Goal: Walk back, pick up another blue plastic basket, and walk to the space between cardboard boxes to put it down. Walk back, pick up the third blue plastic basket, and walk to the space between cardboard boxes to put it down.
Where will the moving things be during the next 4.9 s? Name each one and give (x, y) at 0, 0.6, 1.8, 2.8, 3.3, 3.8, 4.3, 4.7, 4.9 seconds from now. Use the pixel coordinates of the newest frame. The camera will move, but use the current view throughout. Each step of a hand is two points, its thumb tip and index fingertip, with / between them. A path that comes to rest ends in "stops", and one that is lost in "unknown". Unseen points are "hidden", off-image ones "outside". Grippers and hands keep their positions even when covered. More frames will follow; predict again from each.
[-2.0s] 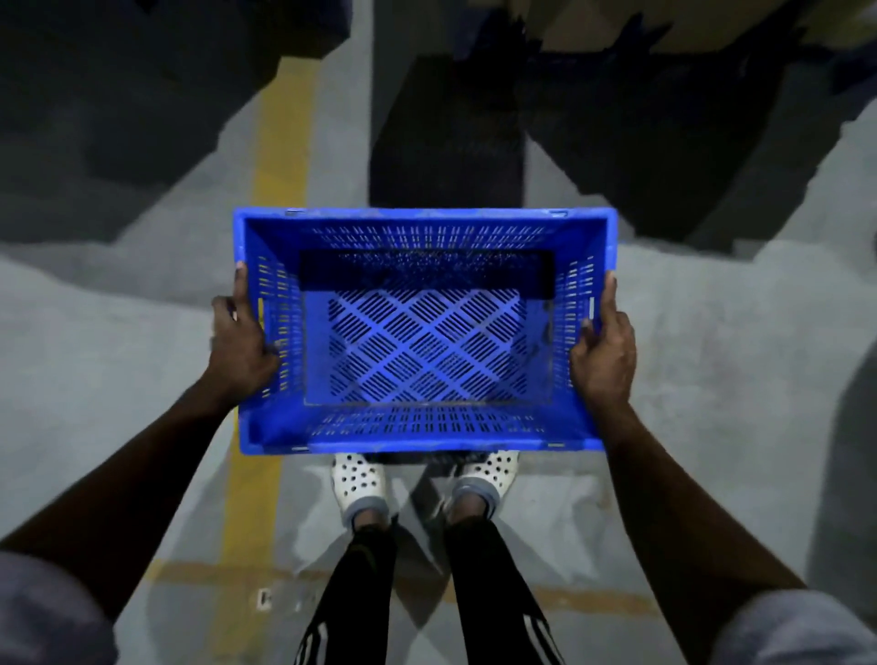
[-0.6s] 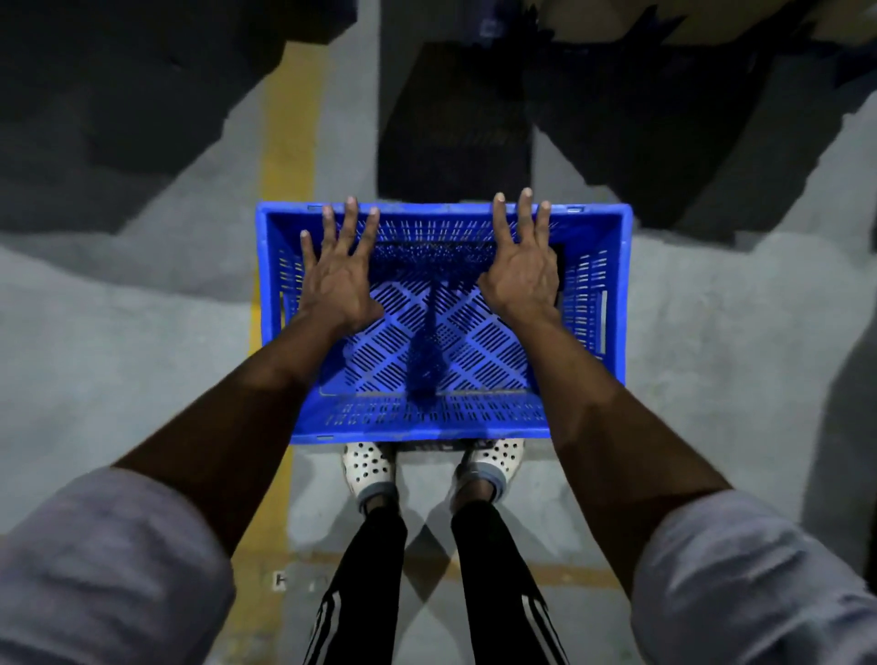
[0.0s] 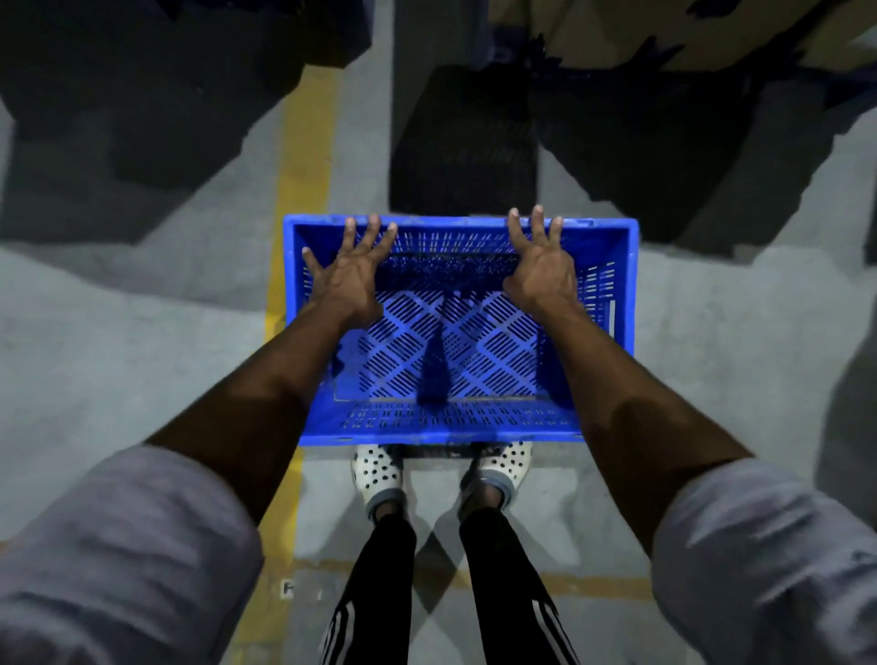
left hand: (372, 305)/(391, 218) (401, 439)/(343, 353) (356, 646)/(331, 524) outside outside outside outside unknown
right hand: (516, 278)/(516, 206) (523, 439)/(590, 356) (602, 654)/(685, 526) outside outside outside unknown

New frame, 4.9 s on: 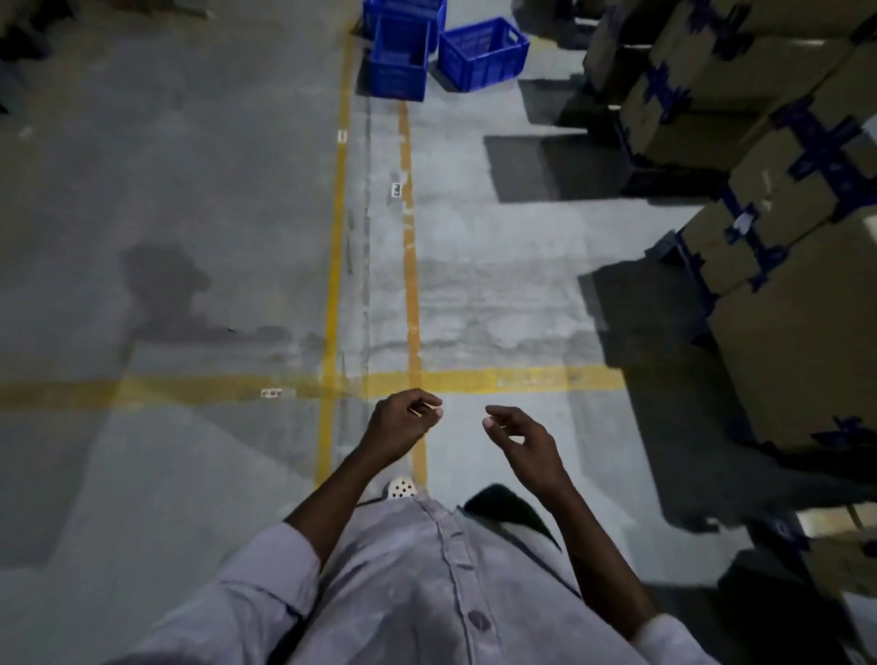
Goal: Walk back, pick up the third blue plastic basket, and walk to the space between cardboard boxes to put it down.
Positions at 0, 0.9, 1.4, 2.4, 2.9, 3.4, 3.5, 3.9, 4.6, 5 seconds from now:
blue perforated plastic basket: (399, 58) (399, 58) (399, 58) (399, 58) (399, 58) (399, 58) (399, 58) (399, 58) (399, 58) (399, 77)
left hand: (441, 406)/(440, 402) (423, 153)/(425, 147) (392, 29)/(393, 28) outside outside outside outside outside (390, 18)/(400, 22) (395, 37)/(406, 41)
right hand: (488, 418)/(486, 409) (475, 124)/(472, 124) (437, 26)/(435, 27) outside outside outside outside outside (394, 42)/(399, 54) (397, 74)/(403, 84)

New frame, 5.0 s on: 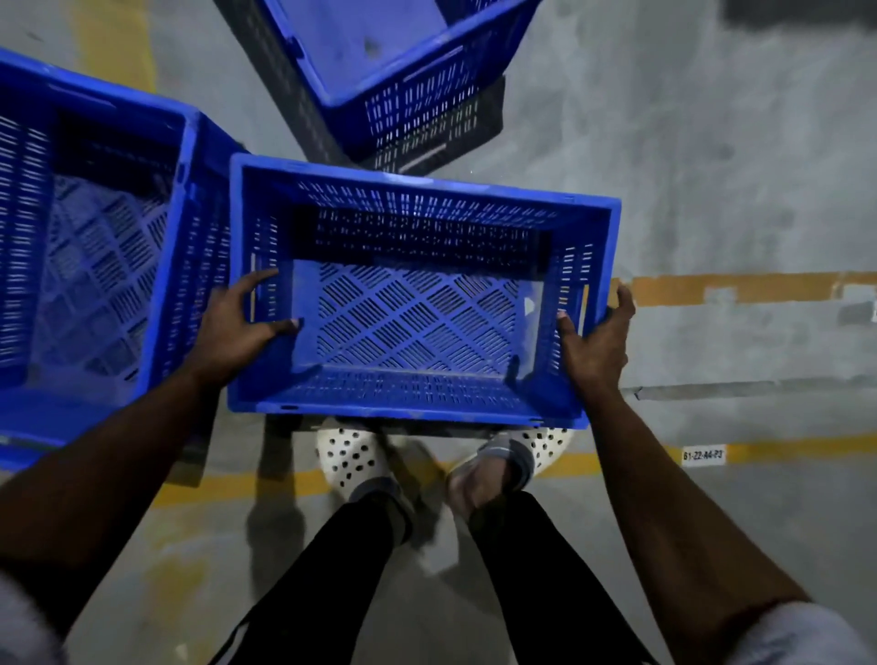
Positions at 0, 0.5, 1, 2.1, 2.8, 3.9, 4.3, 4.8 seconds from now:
blue perforated plastic basket: (421, 299) (439, 332) outside hidden hidden hidden hidden outside
left hand: (311, 316)/(281, 267) (231, 308)/(148, 211) unknown
right hand: (561, 310)/(618, 287) (697, 329)/(763, 299) unknown

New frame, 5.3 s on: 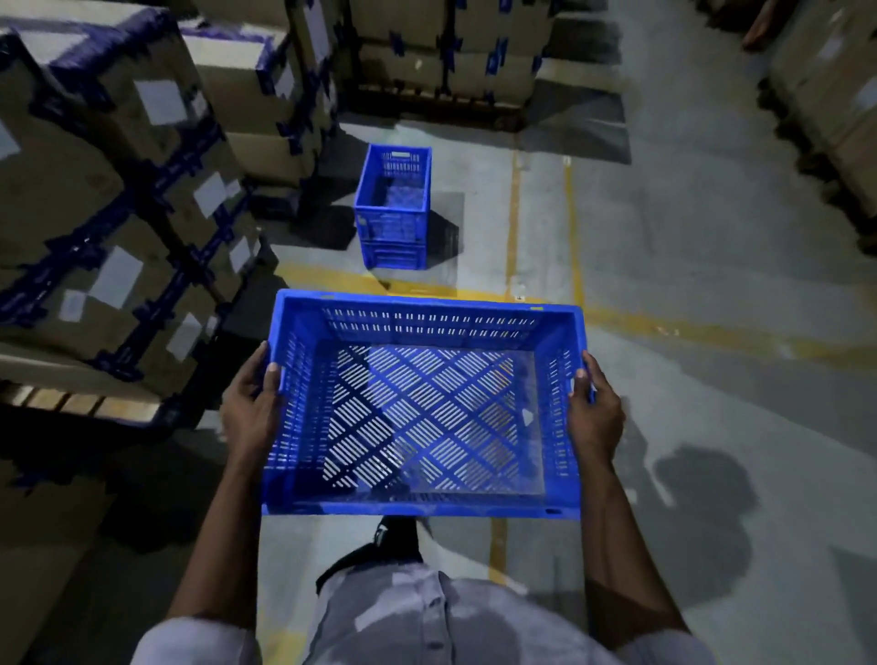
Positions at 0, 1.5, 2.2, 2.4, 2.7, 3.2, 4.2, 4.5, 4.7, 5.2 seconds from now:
blue perforated plastic basket: (425, 406) (441, 106) (417, 69) (418, 67) (421, 68) (412, 92) (389, 172) (388, 150) stops
left hand: (273, 357)/(260, 340) (359, 93)/(348, 89) (356, 79)/(342, 80) (370, 87)/(356, 94) (390, 96)/(378, 99) (395, 134)/(383, 138) (392, 195)/(380, 202) (386, 184)/(374, 191) stops
right hand: (584, 367)/(588, 351) (512, 73)/(514, 67) (448, 26)/(445, 24) (430, 18)/(424, 15) (417, 17)/(409, 13) (399, 37)/(391, 34) unknown

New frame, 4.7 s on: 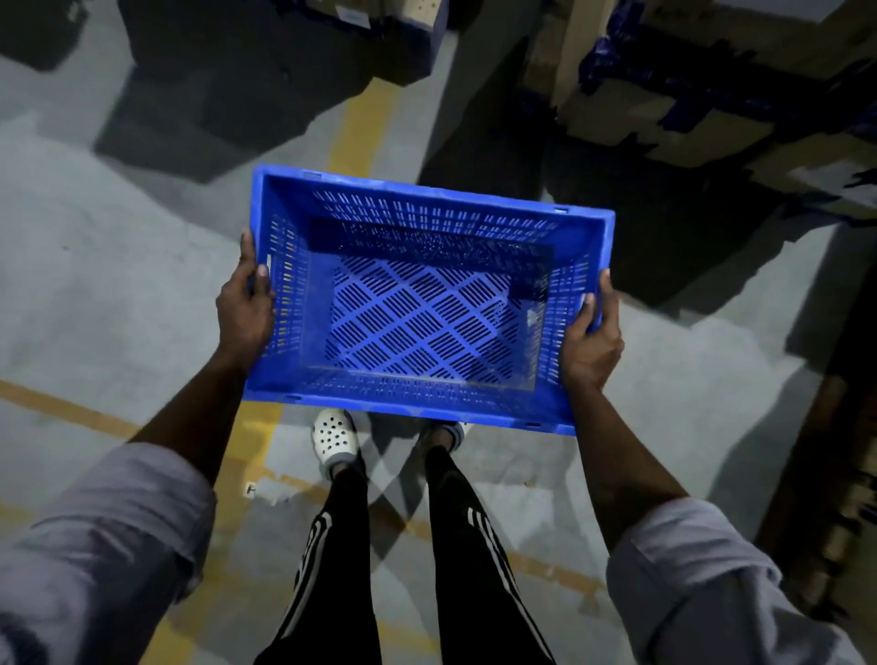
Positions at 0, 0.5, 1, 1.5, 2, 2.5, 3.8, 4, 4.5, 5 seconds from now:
blue perforated plastic basket: (423, 303) (434, 309) (440, 308) (439, 311) (439, 312) (438, 319) (436, 310) stops
left hand: (262, 258)/(246, 223) (273, 259)/(254, 225) (277, 262)/(262, 230) (282, 261)/(267, 229) (288, 305)/(261, 254) (307, 301)/(263, 256) (424, 376)/(386, 325) (452, 408)/(422, 367) (457, 412)/(450, 398) (462, 414)/(450, 401)
right hand: (598, 291)/(615, 267) (602, 307)/(619, 282) (607, 313)/(627, 289) (607, 312)/(628, 287) (582, 353)/(625, 305) (578, 347)/(622, 299) (513, 310)/(571, 266) (447, 263)/(481, 191) (473, 230)/(478, 185) (443, 237)/(491, 201)

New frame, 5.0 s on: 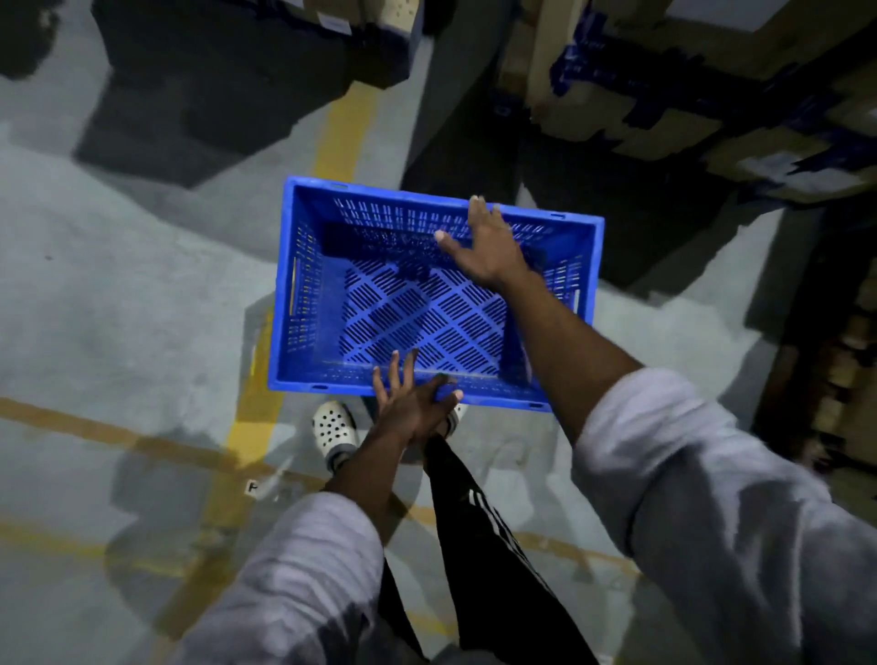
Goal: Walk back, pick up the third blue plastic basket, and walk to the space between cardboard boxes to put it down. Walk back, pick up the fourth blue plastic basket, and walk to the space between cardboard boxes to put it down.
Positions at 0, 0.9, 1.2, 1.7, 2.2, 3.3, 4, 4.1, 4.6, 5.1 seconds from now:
left hand: (463, 389)/(449, 380) (199, 510)/(209, 503) outside outside outside outside outside outside outside unknown
right hand: (439, 228)/(479, 195) (263, 490)/(280, 453) (61, 533)/(95, 494) outside outside outside outside unknown

